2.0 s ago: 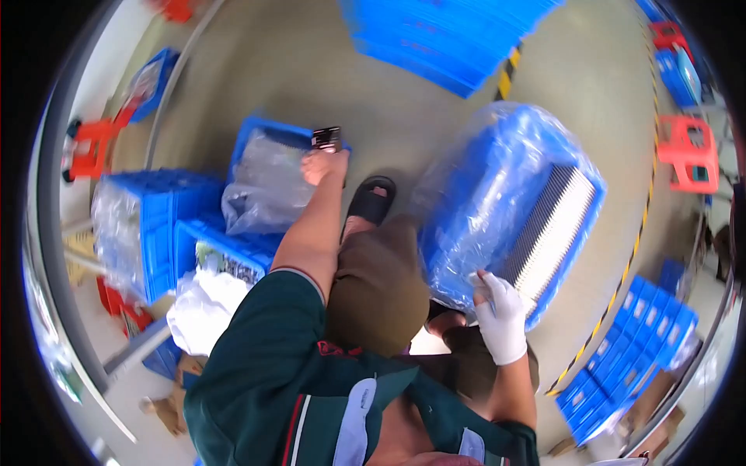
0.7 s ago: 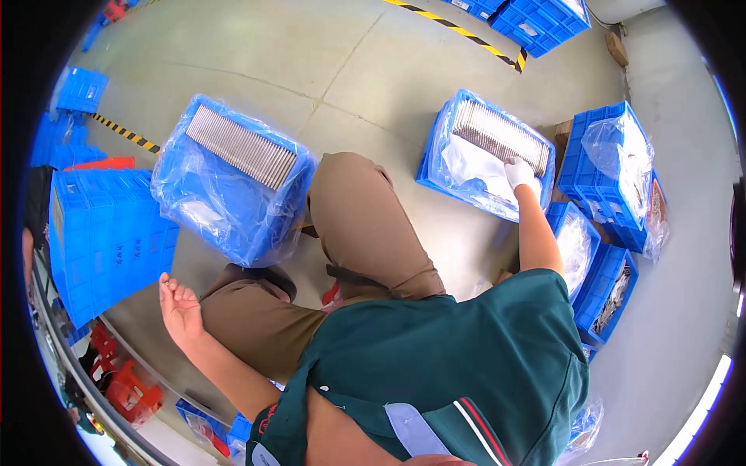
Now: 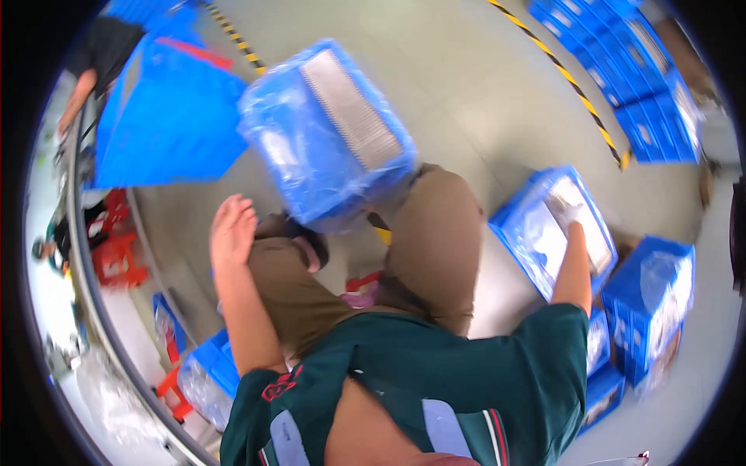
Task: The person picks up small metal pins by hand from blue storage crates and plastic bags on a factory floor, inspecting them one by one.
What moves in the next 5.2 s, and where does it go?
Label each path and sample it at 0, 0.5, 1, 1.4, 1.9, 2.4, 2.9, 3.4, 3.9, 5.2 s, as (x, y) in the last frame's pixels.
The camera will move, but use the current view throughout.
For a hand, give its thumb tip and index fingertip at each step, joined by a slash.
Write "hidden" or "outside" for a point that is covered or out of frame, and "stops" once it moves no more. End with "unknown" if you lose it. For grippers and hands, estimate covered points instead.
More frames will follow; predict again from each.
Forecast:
bunch of metal pins: hidden hidden hidden hidden (548, 157) (254, 125) (261, 143) (248, 160) (248, 157) (253, 177)
left hand: (229, 204)/(234, 197) (222, 204)/(226, 200) (219, 231)/(223, 230) (234, 214)/(240, 213) (238, 209)/(243, 206) (205, 166)/(214, 162) (224, 162)/(231, 158) (222, 175)/(228, 171) (218, 174)/(225, 170) (230, 176)/(234, 173)
right hand: (566, 205)/(573, 206) (559, 195)/(570, 198) (539, 176)/(548, 186) (570, 194)/(572, 200) (538, 147)/(536, 151) (255, 138)/(259, 138) (259, 152)/(264, 152) (250, 164)/(244, 157) (245, 164)/(254, 162) (247, 181)/(259, 186)

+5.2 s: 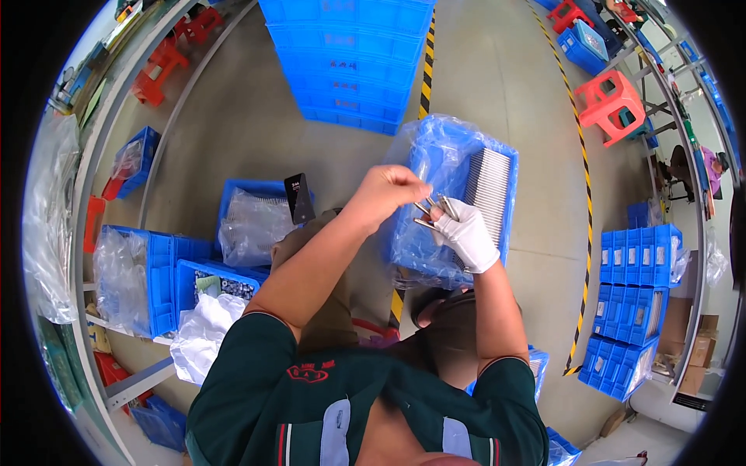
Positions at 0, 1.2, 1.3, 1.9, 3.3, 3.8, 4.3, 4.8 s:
bunch of metal pins: (437, 212) (455, 209) (452, 209) (438, 212) (425, 218) (428, 213) (414, 217) (445, 188)
left hand: (424, 188)/(424, 188) (443, 198)/(443, 195) (441, 199)/(442, 196) (426, 183)/(427, 184) (423, 202)/(426, 204) (421, 186)/(424, 186) (414, 203)/(418, 200) (399, 156)/(406, 160)
right hand: (433, 209)/(430, 219) (446, 205)/(442, 211) (444, 205)/(440, 212) (437, 205)/(436, 221) (423, 215)/(418, 223) (424, 213)/(421, 223) (411, 218)/(420, 226) (447, 196)/(436, 204)

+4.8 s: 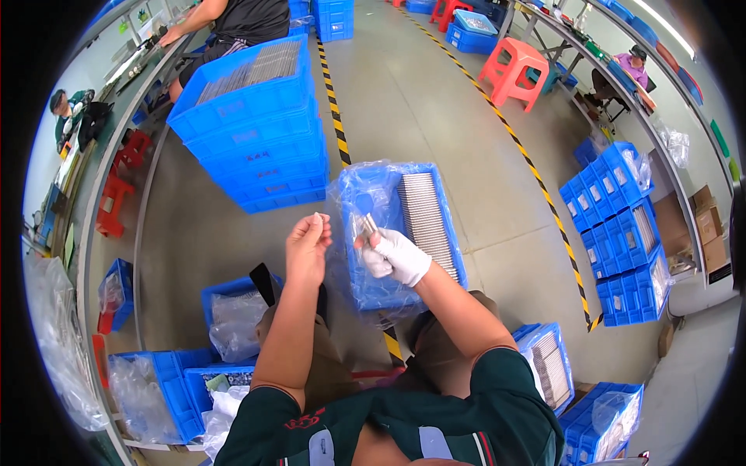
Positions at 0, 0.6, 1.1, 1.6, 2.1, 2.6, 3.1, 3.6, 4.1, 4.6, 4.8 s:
bunch of metal pins: (366, 230) (369, 255) (354, 247) (347, 248) (373, 231) (376, 234) (371, 235) (370, 238) (365, 244) (363, 254) (363, 256)
left hand: (321, 219)/(328, 220) (370, 232)/(382, 226) (339, 217)/(337, 221) (322, 218)/(325, 221) (341, 226)/(349, 235) (350, 235)/(352, 240) (346, 232)/(351, 230) (352, 239)/(356, 238) (351, 236)/(355, 236) (343, 232)/(348, 235) (345, 239)/(350, 239)
right hand: (370, 235)/(365, 246) (368, 211)/(368, 226) (359, 238)/(355, 247) (346, 258)/(344, 268) (370, 237)/(369, 239) (374, 237)/(379, 239) (371, 242)/(375, 240) (368, 245)/(375, 243) (365, 247)/(373, 246) (362, 250)/(366, 266) (363, 252)/(364, 266)

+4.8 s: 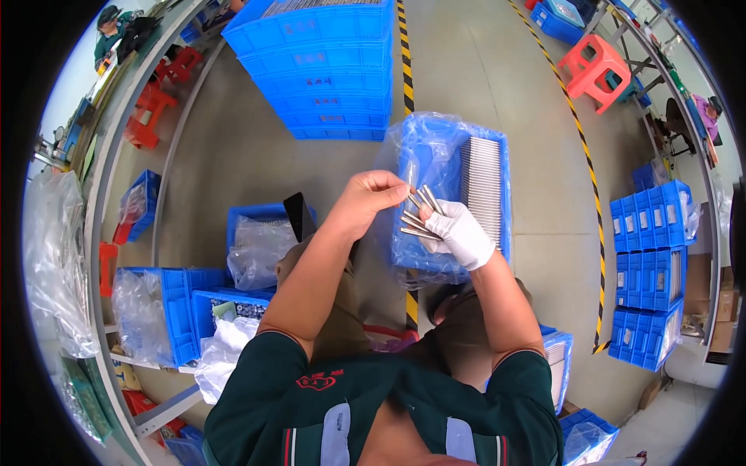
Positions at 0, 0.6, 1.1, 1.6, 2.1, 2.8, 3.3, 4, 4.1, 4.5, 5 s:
bunch of metal pins: (421, 212) (414, 215) (414, 217) (410, 219) (409, 217) (435, 204) (439, 254) stops
left hand: (404, 188)/(409, 189) (405, 191)/(407, 195) (411, 202)/(413, 206) (401, 192)/(403, 194) (396, 176)/(401, 180) (413, 165)/(419, 174) (415, 166)/(421, 177) (410, 164)/(417, 173) stops
right hand: (423, 208)/(418, 223) (417, 210)/(419, 231) (412, 208)/(413, 228) (405, 216)/(413, 235) (412, 219)/(413, 231) (432, 192)/(435, 198) (446, 260)/(444, 254) (450, 249)/(448, 248) (451, 247)/(449, 247) (450, 245)/(450, 246) (448, 235)/(449, 236)

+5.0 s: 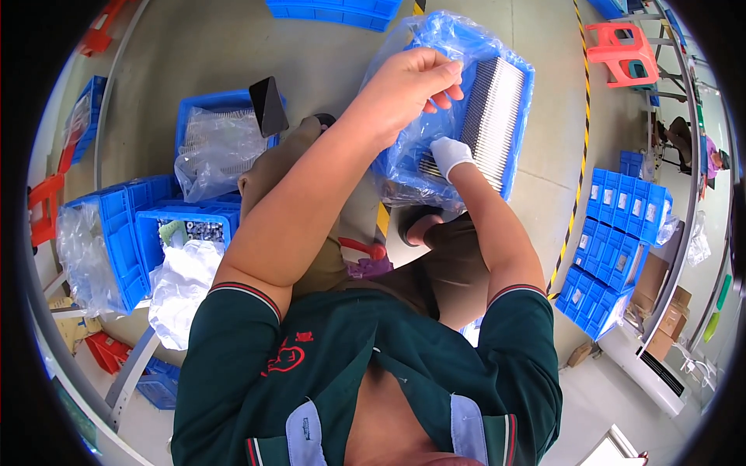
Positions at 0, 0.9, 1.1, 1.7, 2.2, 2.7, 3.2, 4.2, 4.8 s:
left hand: (461, 67)/(461, 81) (458, 69)/(459, 83) (455, 72)/(456, 89) (429, 72)/(434, 92) (433, 68)/(440, 87) (426, 62)/(428, 78) (425, 80)/(421, 87) (328, 89)/(327, 101) (351, 101)/(347, 116)
right hand: (440, 151)/(438, 152) (438, 156)/(437, 157) (438, 160)/(437, 160) (434, 182)/(435, 171) (438, 175)/(437, 165) (443, 162)/(443, 159) (524, 303)/(524, 301) (498, 264)/(499, 268) (500, 274)/(507, 267)

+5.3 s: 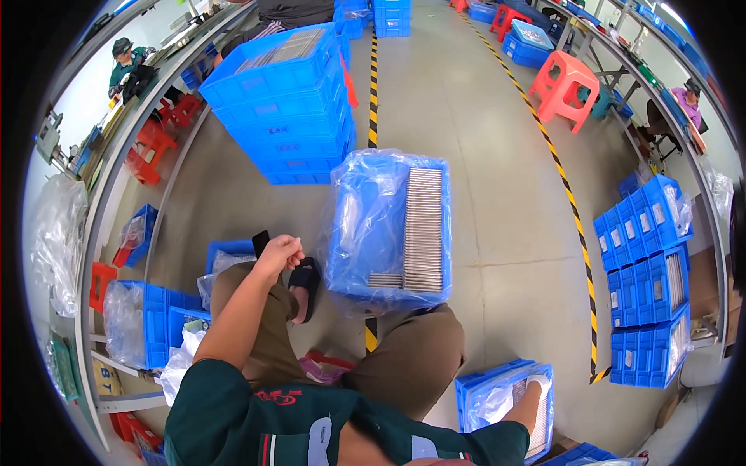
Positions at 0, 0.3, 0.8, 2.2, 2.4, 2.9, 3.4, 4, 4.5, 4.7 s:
bunch of metal pins: hidden hidden (528, 290) (346, 220) (346, 220) (340, 223) (336, 226) (340, 220) (343, 225) (348, 223)
left hand: (299, 239)/(299, 249) (297, 237)/(298, 248) (335, 199)/(340, 213) (322, 219)/(326, 226) (324, 220)/(329, 226) (318, 214)/(322, 219) (318, 219)/(322, 222) (319, 211)/(329, 212) (324, 218)/(331, 221) (328, 219)/(334, 222)
right hand: (534, 366)/(538, 367) (535, 378)/(536, 383) (524, 292)/(518, 298) (344, 227)/(349, 224) (342, 225)/(350, 228) (338, 227)/(346, 229) (336, 231)/(342, 229) (340, 225)/(350, 227) (343, 230)/(349, 229) (346, 227)/(353, 228)

